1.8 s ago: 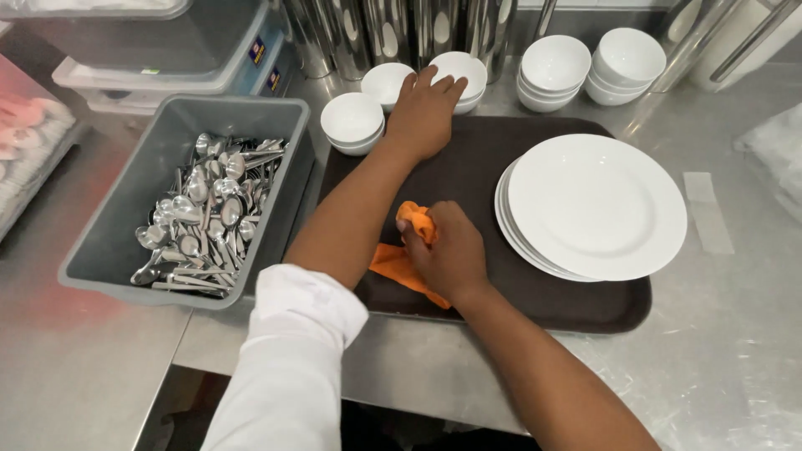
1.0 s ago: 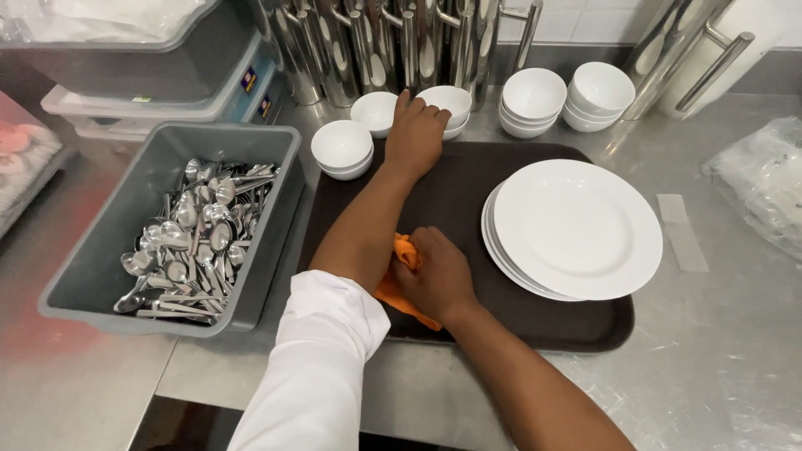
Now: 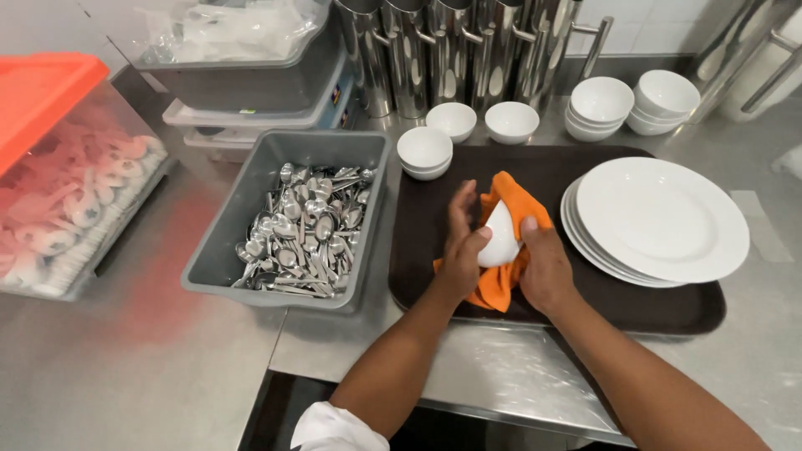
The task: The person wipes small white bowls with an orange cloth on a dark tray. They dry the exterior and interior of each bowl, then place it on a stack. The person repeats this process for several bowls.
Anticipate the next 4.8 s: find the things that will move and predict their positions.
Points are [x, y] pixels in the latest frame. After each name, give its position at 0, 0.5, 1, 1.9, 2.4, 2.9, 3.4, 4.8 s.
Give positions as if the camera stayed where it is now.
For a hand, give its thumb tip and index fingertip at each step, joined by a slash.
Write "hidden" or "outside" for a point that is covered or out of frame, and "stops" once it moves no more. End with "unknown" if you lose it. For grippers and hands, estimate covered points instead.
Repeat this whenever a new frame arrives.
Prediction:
orange cloth: [516, 232] [480, 220] [476, 240] [476, 237] [473, 235] [492, 250] [519, 237] [496, 248]
small white bowl: [499, 234] [471, 232] [465, 226] [471, 240] [470, 236] [473, 220] [503, 240] [489, 218]
left hand: [488, 228]/[470, 183] [467, 200]/[478, 201] [449, 200]/[481, 196] [463, 196]/[488, 204] [459, 197]/[484, 200] [458, 225]/[459, 183] [495, 232]/[507, 189] [481, 213]/[502, 185]
right hand: [524, 222]/[507, 205] [479, 251]/[470, 221] [464, 267]/[496, 274] [457, 271]/[447, 249] [458, 269]/[450, 247] [474, 266]/[493, 220] [539, 232]/[511, 200] [500, 244]/[501, 207]

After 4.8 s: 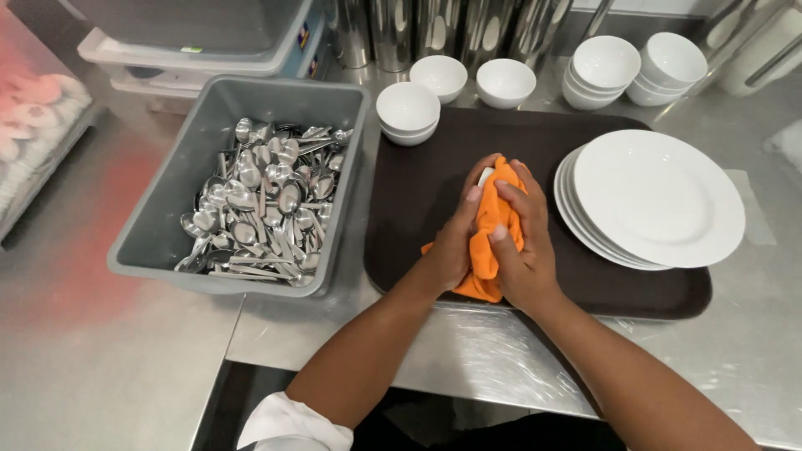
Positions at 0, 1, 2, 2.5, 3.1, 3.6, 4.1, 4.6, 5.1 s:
orange cloth: [491, 229] [508, 253] [483, 226] [512, 220] [489, 222] [486, 210] [474, 217] [470, 218] [517, 230]
small white bowl: [485, 194] [495, 217] [473, 211] [484, 230] [472, 242] [464, 225] [460, 226] [457, 213] [502, 232]
left hand: [477, 188]/[499, 156] [494, 216]/[484, 163] [461, 176]/[499, 177] [479, 186]/[513, 185] [480, 177]/[497, 191] [461, 178]/[490, 191] [459, 179]/[493, 182] [456, 173]/[474, 192] [533, 256]/[512, 176]
right hand: [496, 225]/[500, 182] [527, 207]/[513, 176] [470, 243]/[456, 212] [535, 195]/[521, 168] [485, 225]/[487, 198] [447, 264]/[438, 237] [450, 260]/[442, 231] [435, 263]/[424, 241] [535, 174]/[473, 167]

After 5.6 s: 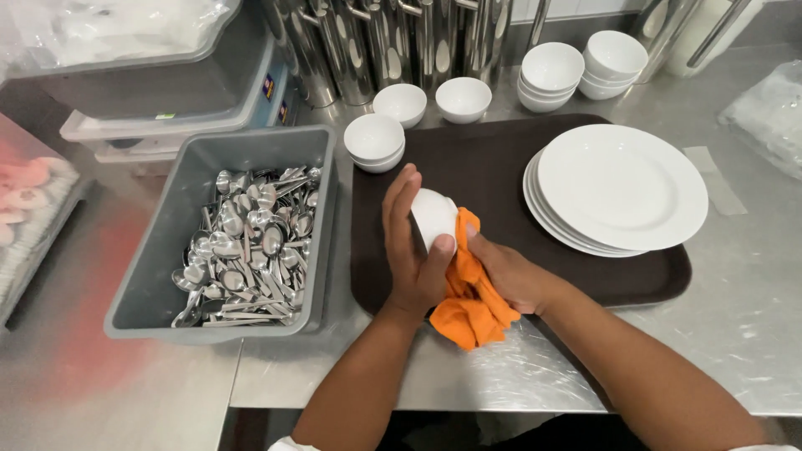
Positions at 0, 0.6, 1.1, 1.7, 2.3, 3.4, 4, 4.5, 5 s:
orange cloth: [471, 288] [464, 218] [448, 234] [452, 241] [504, 195] [484, 229] [461, 214] [475, 213] [477, 234]
small white bowl: [434, 222] [453, 242] [447, 244] [416, 215] [415, 220] [429, 230] [420, 226] [454, 216] [462, 231]
left hand: [450, 236]/[417, 178] [434, 211]/[446, 181] [432, 196]/[454, 173] [407, 203]/[423, 163] [385, 199]/[398, 173] [410, 200]/[436, 180] [409, 190]/[433, 190] [419, 200]/[470, 189] [460, 241]/[455, 181]
right hand: [468, 235]/[442, 247] [433, 261]/[447, 205] [468, 238]/[457, 182] [461, 216]/[453, 225] [522, 184]/[521, 179] [492, 228]/[458, 219] [415, 287]/[403, 246] [461, 233]/[470, 200] [490, 213]/[467, 195]

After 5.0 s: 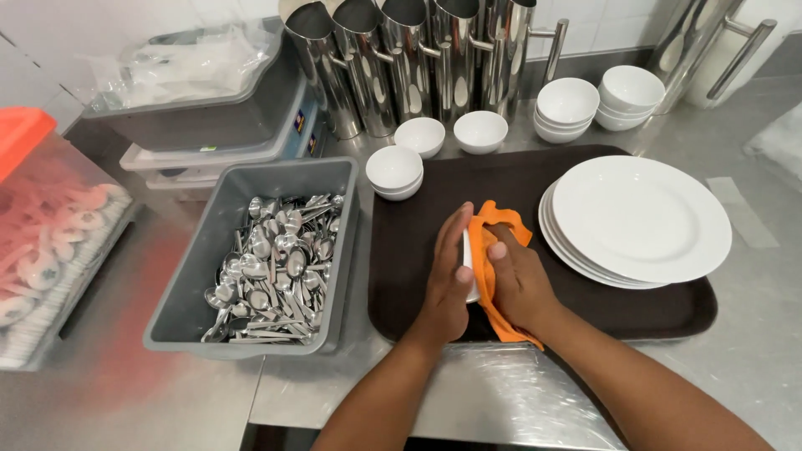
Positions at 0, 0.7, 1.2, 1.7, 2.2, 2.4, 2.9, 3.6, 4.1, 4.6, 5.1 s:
orange cloth: [489, 263] [472, 274] [501, 284] [511, 295] [456, 295] [480, 301] [499, 302] [463, 307] [477, 297] [502, 304] [473, 304]
small white bowl: [471, 261] [446, 253] [461, 247] [472, 257] [450, 270] [465, 262] [471, 256] [457, 263] [459, 251] [471, 266] [456, 251]
left hand: [468, 271]/[465, 213] [430, 224]/[476, 216] [453, 252]/[452, 204] [453, 250]/[464, 205] [436, 226]/[488, 215] [442, 241]/[499, 228] [473, 279]/[461, 212] [439, 237]/[464, 209] [453, 273]/[443, 203] [499, 293]/[457, 222] [438, 243]/[454, 203]
right hand: [501, 244]/[480, 224] [451, 291]/[451, 252] [491, 260]/[493, 220] [492, 258]/[499, 221] [447, 298]/[432, 267] [463, 282]/[468, 240] [501, 252]/[478, 234] [444, 289]/[447, 246] [469, 266]/[478, 222] [481, 266]/[477, 243] [447, 280]/[468, 225]

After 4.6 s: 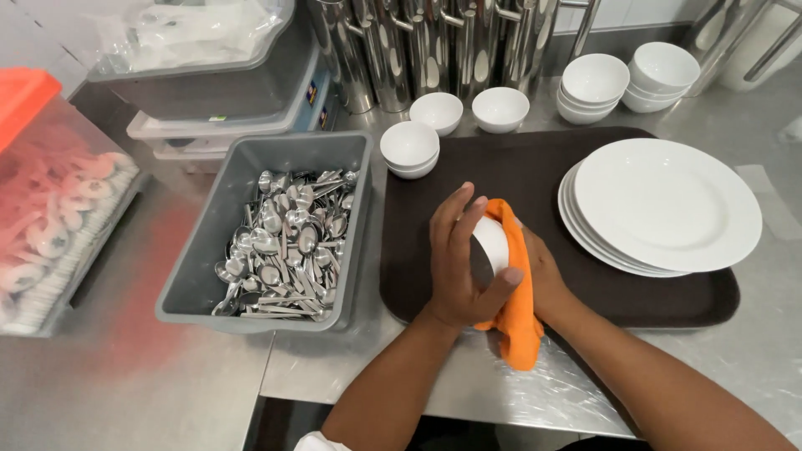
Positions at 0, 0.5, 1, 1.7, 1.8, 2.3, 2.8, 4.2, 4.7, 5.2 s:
orange cloth: [518, 288] [490, 287] [456, 292] [526, 282] [530, 283] [537, 287] [486, 296] [530, 277] [527, 259] [497, 279]
small white bowl: [490, 248] [476, 232] [463, 221] [506, 260] [508, 263] [513, 258] [473, 251] [500, 227] [470, 222] [478, 233]
left hand: [523, 276]/[482, 201] [459, 223]/[475, 182] [427, 202]/[478, 183] [551, 300]/[510, 196] [555, 302]/[509, 197] [512, 300]/[511, 205] [452, 230]/[476, 195] [477, 213]/[479, 199] [429, 192]/[471, 205] [463, 201]/[517, 217]
right hand: [498, 248]/[495, 225] [465, 262]/[489, 205] [443, 315]/[428, 266] [524, 218]/[514, 197] [537, 215]/[525, 195] [526, 220]/[509, 206] [467, 264]/[467, 229] [536, 194]/[513, 204] [550, 199]/[554, 197] [459, 295]/[473, 228]

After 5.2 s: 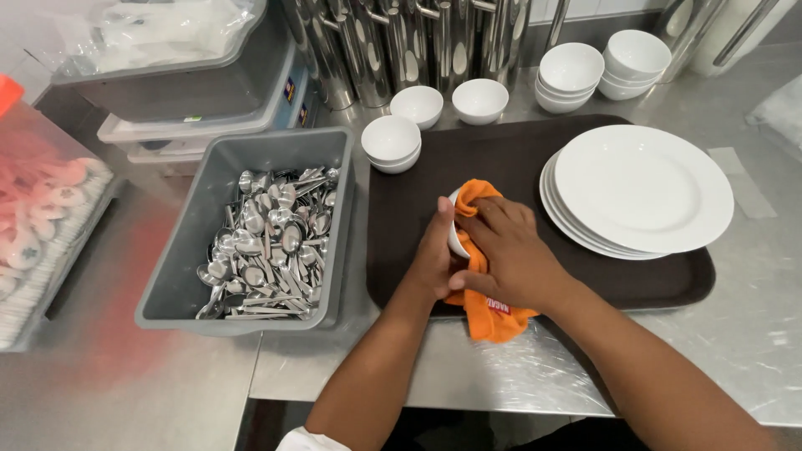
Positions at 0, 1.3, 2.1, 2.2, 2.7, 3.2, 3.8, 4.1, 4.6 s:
orange cloth: [482, 269] [498, 253] [495, 259] [487, 267] [486, 278] [477, 280] [483, 282] [484, 285] [488, 287]
small white bowl: [461, 224] [470, 231] [469, 231] [465, 228] [471, 231] [469, 220] [477, 216] stops
left hand: [445, 192]/[499, 207] [455, 200]/[490, 212] [466, 197]/[498, 208] [460, 197]/[493, 211] [466, 201]/[484, 225] [463, 207]/[493, 210] [456, 203]/[479, 230] [476, 202]/[494, 231] [471, 204]/[491, 234]
right hand: [445, 287]/[457, 219] [526, 194]/[523, 210] [493, 205]/[508, 203] [476, 215]/[486, 213] [472, 233]/[472, 228] [477, 243]/[474, 235] [477, 241]/[470, 232] [478, 239]/[476, 224] [480, 243]/[479, 228]

